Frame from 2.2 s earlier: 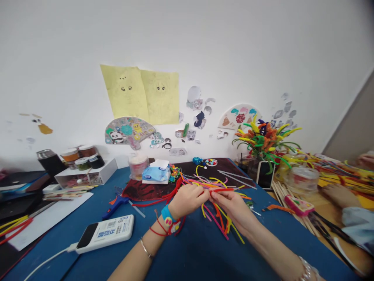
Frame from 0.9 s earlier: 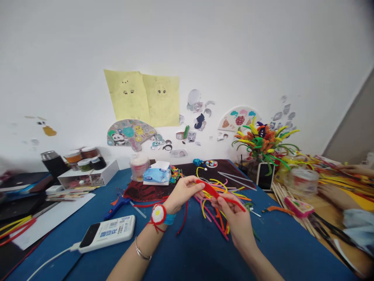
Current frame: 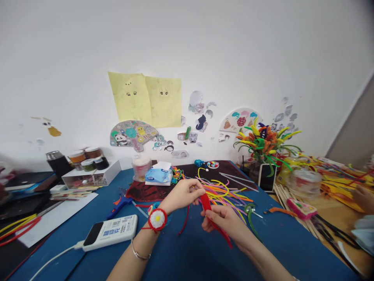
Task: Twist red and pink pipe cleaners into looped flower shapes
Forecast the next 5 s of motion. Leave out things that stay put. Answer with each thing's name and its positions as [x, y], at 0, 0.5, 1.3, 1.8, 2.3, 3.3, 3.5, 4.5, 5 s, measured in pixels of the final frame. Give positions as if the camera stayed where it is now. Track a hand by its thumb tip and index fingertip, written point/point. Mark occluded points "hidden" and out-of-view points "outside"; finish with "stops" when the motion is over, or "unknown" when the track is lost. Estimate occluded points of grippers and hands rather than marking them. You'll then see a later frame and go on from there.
red pipe cleaner looped petal: [206, 203] [203, 199] [192, 174] [193, 177] [191, 177] [190, 185] [190, 186] [194, 184] [195, 183]
left hand: [206, 191]/[204, 194] [202, 188]/[199, 194] [189, 177]/[188, 180] [190, 178]/[188, 183] [192, 175]/[193, 177] [188, 181]/[184, 185] [187, 182]/[183, 186] [191, 182]/[189, 186] [192, 182]/[193, 175]
right hand: [208, 210]/[203, 216] [207, 208]/[203, 217] [199, 176]/[196, 177] [199, 177]/[195, 177] [191, 179]/[186, 178] [193, 186]/[195, 193] [196, 185]/[194, 187] [201, 182]/[202, 186] [201, 183]/[200, 189]

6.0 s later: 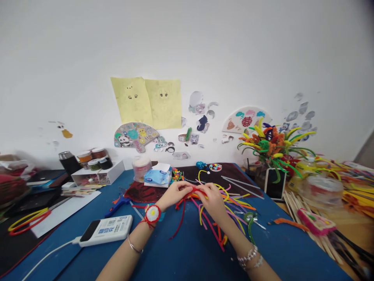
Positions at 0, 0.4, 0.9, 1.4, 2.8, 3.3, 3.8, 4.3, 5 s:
left hand: [193, 188]/[196, 189] [191, 194]/[191, 196] [192, 190]/[192, 193] [190, 192]/[192, 191] [193, 192]/[192, 200] [192, 190]/[193, 195] [194, 193]/[196, 195] [193, 189]/[193, 198] [194, 190]/[196, 192]
right hand: [199, 191]/[196, 187] [197, 194]/[193, 192] [197, 192]/[194, 189] [198, 192]/[195, 189] [197, 194]/[192, 193] [199, 192]/[194, 196] [200, 191]/[196, 194] [198, 193]/[196, 192] [199, 196]/[197, 199]

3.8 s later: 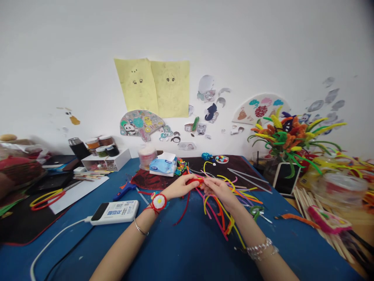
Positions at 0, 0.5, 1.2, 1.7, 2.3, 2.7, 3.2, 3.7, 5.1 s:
red pipe cleaner looped petal: [199, 182] [200, 183] [203, 183] [206, 186] [206, 185] [206, 184] [199, 178] [201, 190] [200, 184]
left hand: [201, 183]/[203, 185] [199, 179]/[198, 188] [201, 181]/[202, 182] [203, 185]/[204, 187] [203, 190]/[203, 191] [205, 191]/[206, 192] [198, 175]/[199, 180] [201, 200]/[200, 203] [198, 185]/[199, 185]
right hand: [206, 181]/[202, 184] [204, 184]/[203, 182] [206, 186]/[204, 189] [207, 184]/[207, 188] [211, 179]/[213, 186] [208, 180]/[208, 185] [203, 182]/[202, 188] [202, 190]/[203, 195] [200, 187]/[198, 186]

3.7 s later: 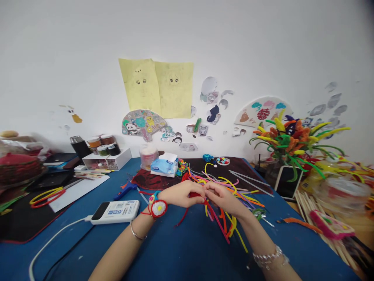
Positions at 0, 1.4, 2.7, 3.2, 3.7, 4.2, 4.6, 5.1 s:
red pipe cleaner looped petal: [205, 191] [203, 186] [200, 185] [205, 179] [225, 168] [239, 166] [333, 182] [319, 178]
left hand: [204, 201]/[203, 205] [201, 186]/[202, 187] [199, 182]/[197, 187] [205, 175]/[207, 180] [221, 163]/[223, 164] [233, 164]/[233, 162] [216, 169]/[217, 168] [219, 169]/[221, 167]
right hand: [205, 191]/[206, 197] [203, 188]/[200, 188] [202, 188]/[202, 191] [208, 182]/[203, 187] [232, 173]/[226, 178] [247, 171]/[240, 174] [322, 187]/[318, 184] [310, 181]/[306, 181]

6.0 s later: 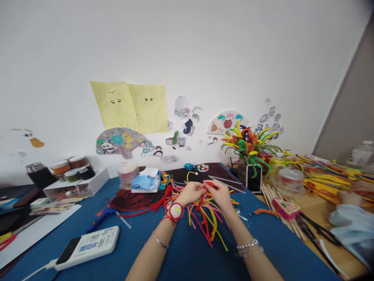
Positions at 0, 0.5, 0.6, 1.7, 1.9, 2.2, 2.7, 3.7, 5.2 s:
red pipe cleaner looped petal: [208, 184] [206, 187] [206, 188] [199, 190] [202, 187] [202, 189] [201, 191] [173, 174] [206, 190]
left hand: [208, 191]/[208, 195] [204, 192]/[204, 196] [204, 192]/[203, 196] [198, 182]/[197, 192] [204, 191]/[203, 193] [205, 192]/[204, 194] [206, 194]/[206, 195] [175, 176]/[175, 178] unknown
right hand: [207, 184]/[204, 182] [211, 181]/[206, 179] [214, 179]/[207, 177] [202, 186]/[199, 192] [204, 184]/[201, 182] [206, 188]/[201, 186] [206, 189]/[200, 184] [206, 185]/[205, 183] [208, 188]/[211, 190]

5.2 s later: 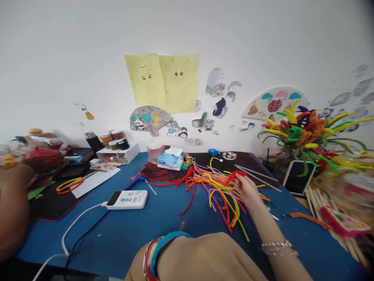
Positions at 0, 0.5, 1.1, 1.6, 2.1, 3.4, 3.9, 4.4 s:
red pipe cleaner looped petal: [233, 177] [229, 178] [225, 178] [201, 205] [203, 189] [222, 179] [219, 183] [206, 196]
right hand: [236, 175]/[238, 178] [231, 176]/[233, 179] [227, 177]/[225, 178] [203, 205]/[203, 206] [208, 186]/[207, 192] [227, 177]/[225, 171] [220, 179]/[218, 177] [207, 194]/[203, 192]

